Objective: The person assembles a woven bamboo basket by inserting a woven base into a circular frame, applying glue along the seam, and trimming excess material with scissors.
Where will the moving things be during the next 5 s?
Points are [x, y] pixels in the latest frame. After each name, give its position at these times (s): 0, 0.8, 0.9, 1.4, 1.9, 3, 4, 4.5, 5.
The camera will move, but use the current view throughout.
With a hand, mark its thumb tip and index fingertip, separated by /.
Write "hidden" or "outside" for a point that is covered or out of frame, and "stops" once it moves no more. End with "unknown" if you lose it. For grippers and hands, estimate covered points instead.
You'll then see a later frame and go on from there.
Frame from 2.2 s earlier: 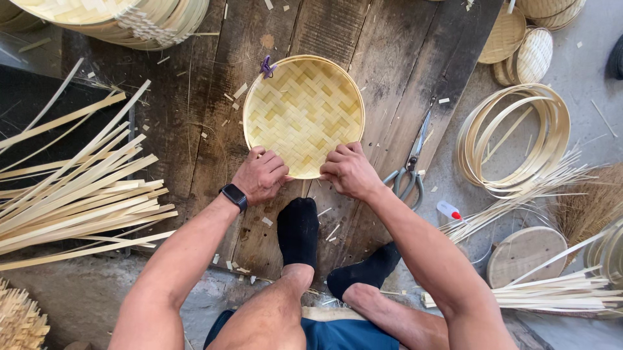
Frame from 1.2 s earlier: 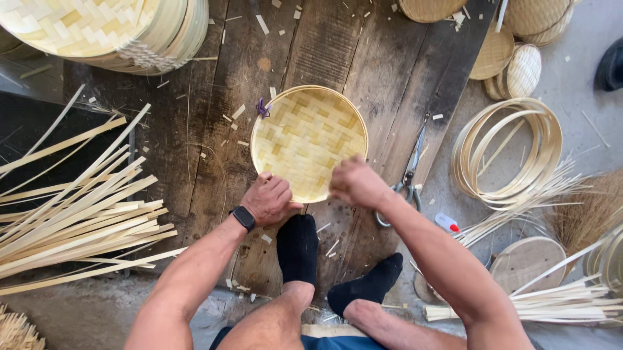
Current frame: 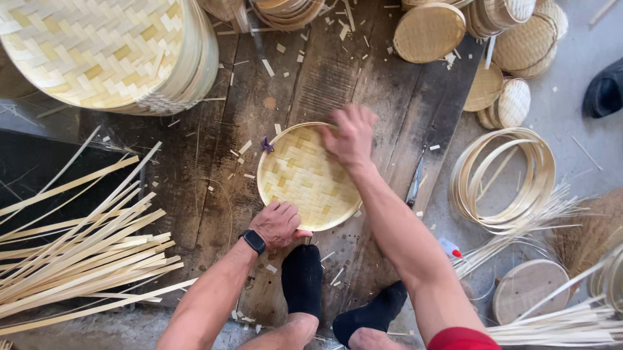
round woven bamboo basket: [311, 176] [309, 176] [310, 176] [310, 176] [310, 168] [308, 166] [307, 163] [310, 160] [312, 163]
left hand: [310, 234]/[290, 223] [312, 234]/[292, 224] [312, 234]/[292, 223] [311, 237]/[293, 227] [303, 228]/[293, 222] [306, 223]/[299, 220] [307, 221]/[293, 217] [297, 217]/[291, 213] [298, 216]/[294, 212]
right hand: [316, 131]/[328, 124] [347, 138]/[356, 142] [345, 155]/[357, 152] [324, 226]/[330, 220] [336, 222]/[333, 217] [328, 222]/[319, 218] [315, 224]/[317, 214] [312, 222]/[309, 215] [308, 221]/[310, 215]

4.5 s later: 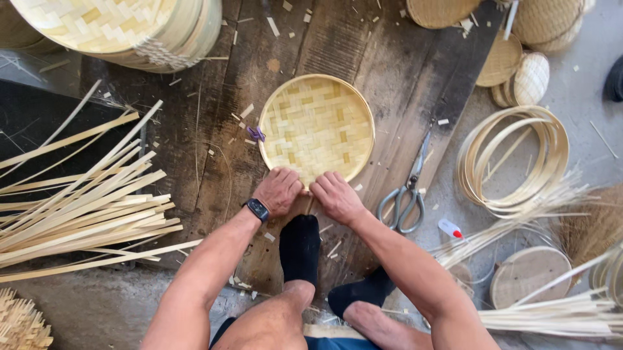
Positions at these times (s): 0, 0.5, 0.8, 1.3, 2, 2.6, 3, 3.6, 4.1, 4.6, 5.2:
round woven bamboo basket: [316, 132] [318, 135] [317, 135] [320, 133] [310, 122] [306, 127] [305, 122] [303, 121] [305, 124] stops
right hand: [316, 195]/[313, 187] [312, 193]/[314, 188] [275, 149]/[254, 124] [279, 132]/[273, 115] [316, 184]/[313, 177] [329, 184]/[324, 180] [326, 179]/[324, 176] [322, 183]/[319, 180] [311, 186]/[311, 180] [314, 183]/[312, 179] [314, 186]/[314, 184]

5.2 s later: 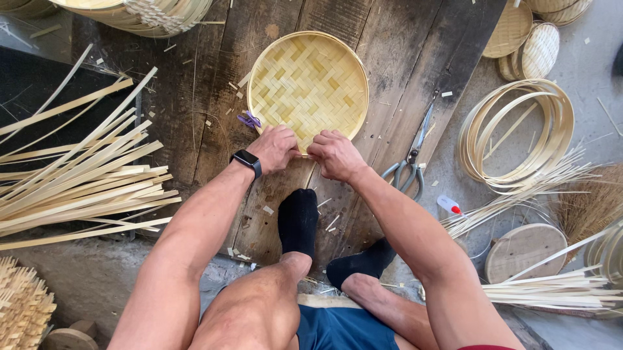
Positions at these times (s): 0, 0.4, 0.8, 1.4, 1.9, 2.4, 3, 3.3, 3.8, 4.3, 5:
round woven bamboo basket: [308, 93] [307, 93] [307, 90] [308, 89] [312, 88] [308, 92] [302, 92] [304, 89] [321, 90] [328, 132] [297, 111]
left hand: [297, 155]/[293, 152] [297, 155]/[293, 152] [291, 154]/[297, 142] [289, 146]/[294, 135] [288, 148]/[293, 135] [308, 155]/[307, 154] [306, 156]/[304, 146] [309, 155]/[303, 146] [316, 159]/[310, 145] [319, 182]/[311, 170] [308, 168]/[298, 164]
right hand: [313, 158]/[313, 156] [316, 157]/[316, 157] [310, 159]/[306, 153] [304, 151]/[305, 148] [308, 158]/[311, 151] [325, 153]/[324, 148] [324, 152]/[326, 143] [325, 155]/[331, 142] [334, 156]/[343, 142] [340, 187]/[356, 173] [332, 150]/[341, 159]

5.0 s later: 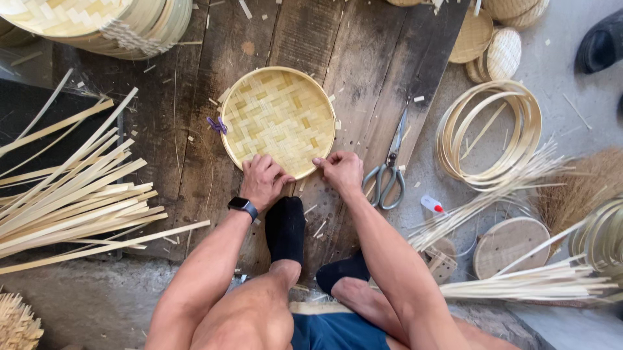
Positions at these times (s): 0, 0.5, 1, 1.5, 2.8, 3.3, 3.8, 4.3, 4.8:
round woven bamboo basket: [278, 124] [274, 123] [259, 125] [265, 123] [263, 167] [268, 211] [275, 218] [296, 170] [292, 173]
purple clip: [217, 124] [217, 124] [217, 124] [217, 124] [217, 124] [217, 124] [217, 124] [217, 124] [219, 143]
large grey-handled scissors: [391, 158] [391, 158] [391, 158] [391, 158] [392, 163] [375, 164] [348, 143] [396, 116] [390, 115]
left hand: [293, 180]/[283, 176] [284, 184]/[289, 175] [296, 177]/[286, 178] [295, 161]/[282, 146] [212, 128]/[222, 118] [245, 148]/[262, 132] [261, 159]/[285, 139] [275, 131]/[285, 117] [281, 133]/[287, 122]
right hand: [315, 160]/[325, 169] [333, 146]/[341, 146] [314, 148]/[329, 151] [320, 142]/[327, 133] [372, 198]/[398, 187] [364, 190]/[384, 168] [360, 157]/[378, 135] [386, 148]/[409, 137] [311, 131]/[305, 120]

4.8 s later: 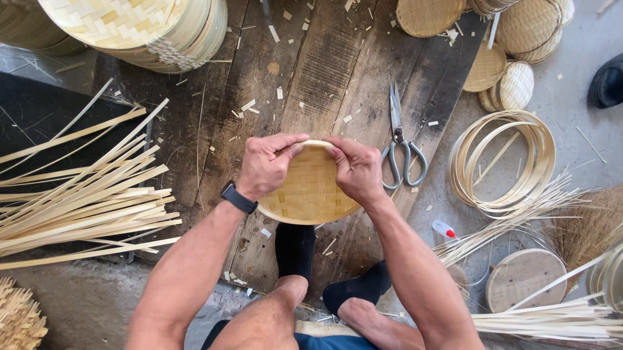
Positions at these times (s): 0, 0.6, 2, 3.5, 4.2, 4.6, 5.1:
round woven bamboo basket: [309, 183] [305, 176] [318, 148] [333, 175] outside stops
purple clip: [230, 175] [244, 162] hidden [398, 254] hidden hidden hidden
left hand: [301, 146]/[307, 135] [252, 150]/[252, 147] [284, 185]/[275, 189] [336, 210]/[339, 194] [188, 142]/[177, 130] [289, 230]/[289, 223] [298, 237]/[299, 233]
right hand: [329, 145]/[324, 135] [347, 176]/[355, 169] [333, 197]/[346, 204] [355, 209]/[358, 195] [619, 258]/[576, 244] [475, 219]/[471, 213] [476, 194]/[479, 194]

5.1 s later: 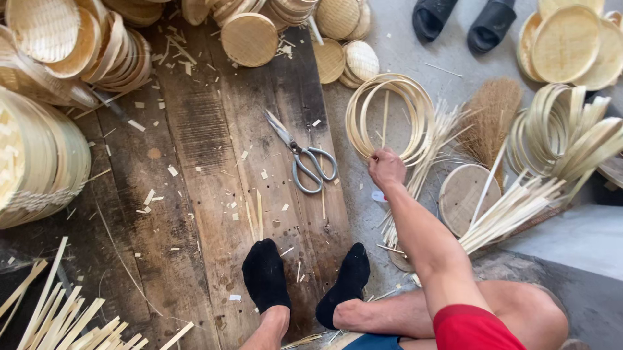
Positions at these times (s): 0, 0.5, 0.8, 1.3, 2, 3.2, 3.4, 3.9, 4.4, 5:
round woven bamboo basket: hidden outside [204, 193] [224, 205] [225, 208] [223, 208] [224, 210] [219, 207] [219, 210] [219, 204]
curved bamboo rim strip: [389, 119] [432, 76] [316, 169] [225, 208] [223, 208] [220, 208] [220, 210] [216, 209] [214, 210] [214, 204]
left hand: [263, 285]/[263, 280] outside [158, 240]/[148, 223] [167, 209]/[144, 195] [193, 177]/[191, 164] [189, 174]/[189, 171] [190, 176]/[188, 173] [189, 173]/[177, 161] [214, 273]/[200, 266] [219, 256]/[210, 257]
right hand: [371, 157]/[373, 156] [424, 152]/[425, 155] [345, 167]/[347, 160] [269, 180]/[267, 172] [257, 175]/[251, 163] [219, 155]/[212, 148] [203, 160]/[192, 147] [228, 215]/[220, 199] [252, 249]/[258, 238] [256, 237]/[255, 232]

